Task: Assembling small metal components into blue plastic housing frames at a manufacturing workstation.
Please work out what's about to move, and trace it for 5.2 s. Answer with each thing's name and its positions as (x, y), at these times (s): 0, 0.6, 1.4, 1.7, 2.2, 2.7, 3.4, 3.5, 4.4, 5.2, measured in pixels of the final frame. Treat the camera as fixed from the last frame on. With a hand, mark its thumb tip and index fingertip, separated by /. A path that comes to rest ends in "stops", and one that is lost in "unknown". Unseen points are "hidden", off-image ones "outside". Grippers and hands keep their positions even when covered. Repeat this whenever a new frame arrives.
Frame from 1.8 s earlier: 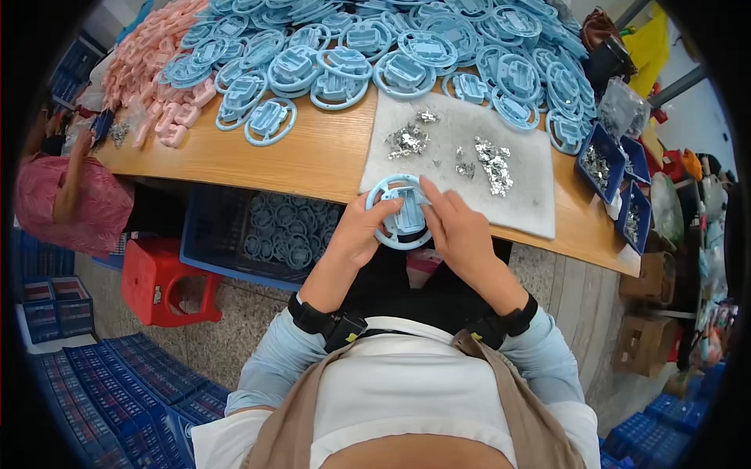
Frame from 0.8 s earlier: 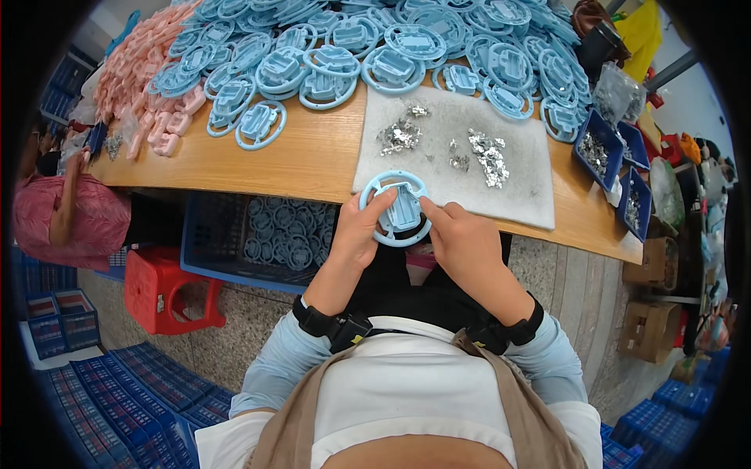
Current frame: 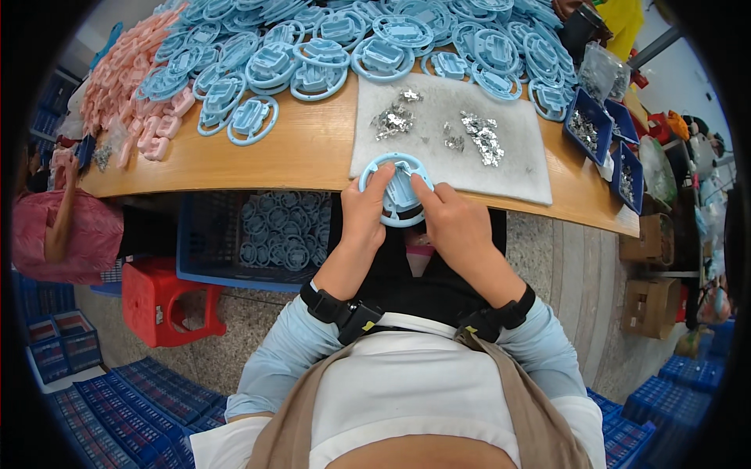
light blue round plastic housing frame: (397, 190) (399, 189) (401, 190) (399, 191) (400, 191) (400, 190) (395, 189) (396, 189) (414, 224) (378, 183)
small screwdriver with dark handle: hidden (401, 162) (412, 154) (406, 163) (419, 162) (403, 155) hidden hidden (449, 174) (434, 139)
left hand: (389, 166)/(392, 166) (391, 162)/(395, 161) (394, 160)/(397, 159) (392, 159)/(396, 160) (400, 165)/(399, 164) (399, 171)/(398, 167) (394, 175)/(397, 167) (394, 176)/(396, 167) (407, 220)/(412, 215) (368, 175)/(371, 168)
right hand: (432, 210)/(419, 182) (409, 171)/(407, 164) (416, 165)/(410, 157) (414, 170)/(411, 165) (417, 174)/(412, 162) (410, 169)/(413, 164) (425, 207)/(412, 179) (426, 207)/(413, 179) (434, 196)/(425, 188) (432, 150)/(431, 144)

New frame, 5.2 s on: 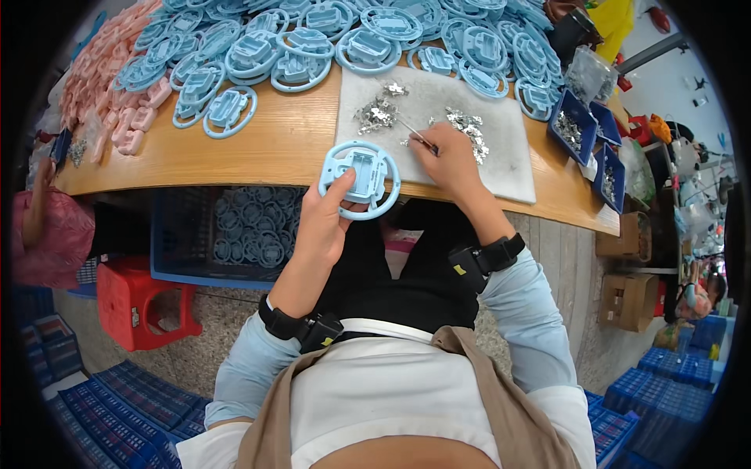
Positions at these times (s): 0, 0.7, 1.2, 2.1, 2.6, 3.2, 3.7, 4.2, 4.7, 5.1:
light blue round plastic housing frame: (360, 179) (372, 185) (376, 186) (391, 196) (386, 182) stops
small screwdriver with dark handle: (418, 135) (372, 169) (373, 165) (421, 156) (438, 109) (412, 130) (390, 151) hidden hidden hidden
left hand: (350, 171)/(352, 163) (378, 177)/(367, 165) (362, 171)/(366, 165) (382, 175)/(398, 182) (384, 163)/(392, 165) (373, 147)/(387, 155) (376, 150)/(389, 158) stops
right hand: (416, 146)/(414, 140) (396, 173)/(391, 163) (394, 181)/(392, 169) (410, 186)/(408, 159) (448, 122)/(453, 121) (399, 147)/(399, 145) (398, 159)/(395, 148) (422, 193)/(410, 161) (418, 202)/(406, 168) (414, 196)/(404, 163)

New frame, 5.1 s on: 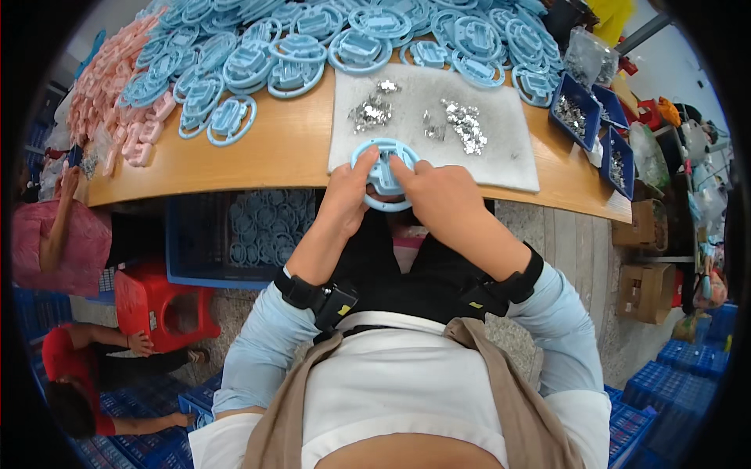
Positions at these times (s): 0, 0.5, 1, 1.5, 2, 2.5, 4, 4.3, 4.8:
light blue round plastic housing frame: (386, 175) (388, 188) (247, 233) hidden hidden hidden hidden hidden hidden
light blue round plastic housing frame: (231, 120) (231, 120) (231, 120) (238, 112) (222, 123) (203, 144) (202, 227) (234, 214) (264, 244)
small screwdriver with dark handle: hidden (424, 161) (366, 172) (399, 179) hidden hidden (252, 159) hidden hidden
crumpled white tissue: (594, 155) (594, 155) (594, 155) (594, 155) (594, 155) (590, 169) (262, 167) (421, 121) hidden
left hand: (373, 149)/(386, 159) (374, 164)/(384, 173) (234, 223)/(236, 218) (249, 112)/(227, 91) (221, 129)/(206, 112) (204, 142)/(193, 135) (194, 229)/(193, 220) (222, 212)/(226, 203) (251, 234)/(257, 226)
right hand: (412, 191)/(400, 159) (421, 178)/(411, 153) (366, 189)/(355, 167) (399, 187)/(395, 182) (568, 147)/(570, 139) (587, 178)/(589, 178) (273, 160)/(266, 158) (437, 128)/(425, 109) (583, 144)/(590, 153)

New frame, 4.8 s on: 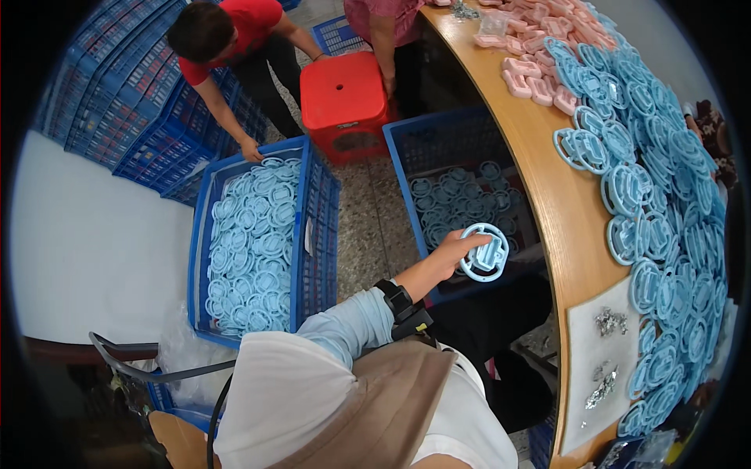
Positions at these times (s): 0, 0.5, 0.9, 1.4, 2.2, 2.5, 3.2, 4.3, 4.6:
light blue round plastic housing frame: (482, 252) (482, 253) (541, 261) (597, 324) (583, 456) (468, 439) outside (642, 327) (624, 275)
small screwdriver with dark handle: hidden hidden hidden hidden hidden hidden hidden outside (624, 441)
left hand: (488, 237)/(492, 238) (487, 237)/(491, 238) (552, 246)/(554, 248) (612, 318)/(612, 312) (595, 457)/(598, 440) (475, 435)/(474, 423) outside/(426, 466) (650, 306)/(643, 301) (629, 254)/(622, 252)
right hand: outside (593, 468)/outside outside outside unknown

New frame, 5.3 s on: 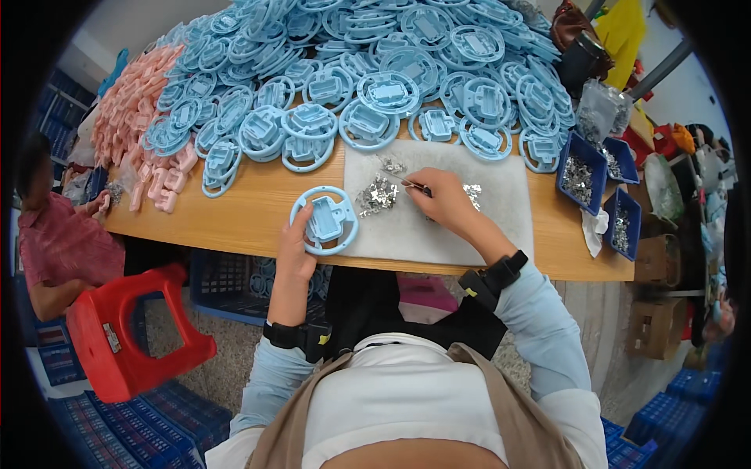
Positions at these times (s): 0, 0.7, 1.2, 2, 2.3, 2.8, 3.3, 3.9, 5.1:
light blue round plastic housing frame: (324, 220) (350, 228) (368, 232) (371, 237) (372, 238) (374, 275) (374, 241) (388, 239) (390, 241)
small screwdriver with dark handle: (414, 185) (417, 177) (382, 204) (394, 210) (395, 212) (377, 242) (453, 166) (427, 203) hidden
left hand: (308, 204)/(314, 199) (337, 211)/(343, 206) (361, 218)/(367, 208) (367, 217)/(372, 211) (369, 230)/(372, 218) (370, 269)/(377, 261) (368, 240)/(367, 224) (382, 233)/(385, 221) (382, 230)/(383, 218)
right hand: (413, 190)/(408, 184) (413, 181)/(415, 177) (382, 218)/(383, 210) (382, 220)/(379, 209) (382, 221)/(382, 212) (380, 268)/(373, 240) (457, 182)/(459, 180) (416, 209)/(416, 207) (417, 260)/(403, 228)

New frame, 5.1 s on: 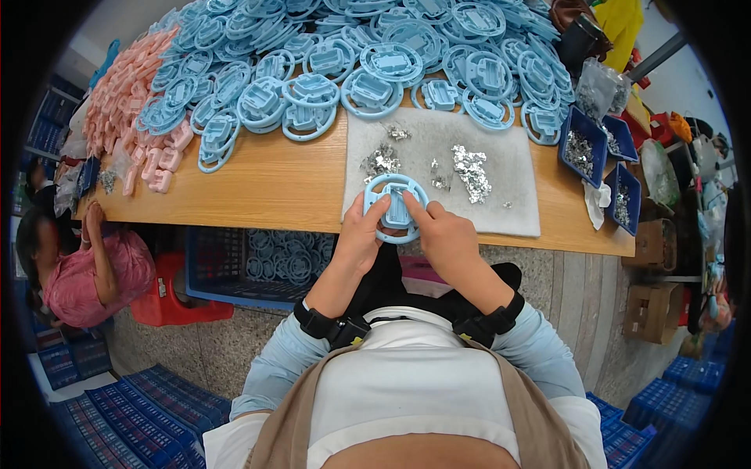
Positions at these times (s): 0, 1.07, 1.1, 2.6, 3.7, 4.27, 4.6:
light blue round plastic housing frame: (395, 209) (401, 225) (401, 225) (414, 222) (404, 204) (401, 211) (401, 210)
small screwdriver with dark handle: hidden (434, 203) (434, 202) (430, 182) (430, 169) (398, 205) (427, 171)
left hand: (387, 197)/(387, 186) (389, 203)/(397, 203) (388, 203)/(396, 202) (416, 186)/(423, 190) (392, 176)/(398, 169) (393, 186)/(393, 175) (392, 183)/(395, 171)
right hand: (423, 228)/(409, 195) (431, 212)/(422, 195) (429, 212)/(420, 197) (428, 188)/(420, 172) (419, 190)/(417, 177) (414, 207)/(415, 186) (413, 193)/(412, 174)

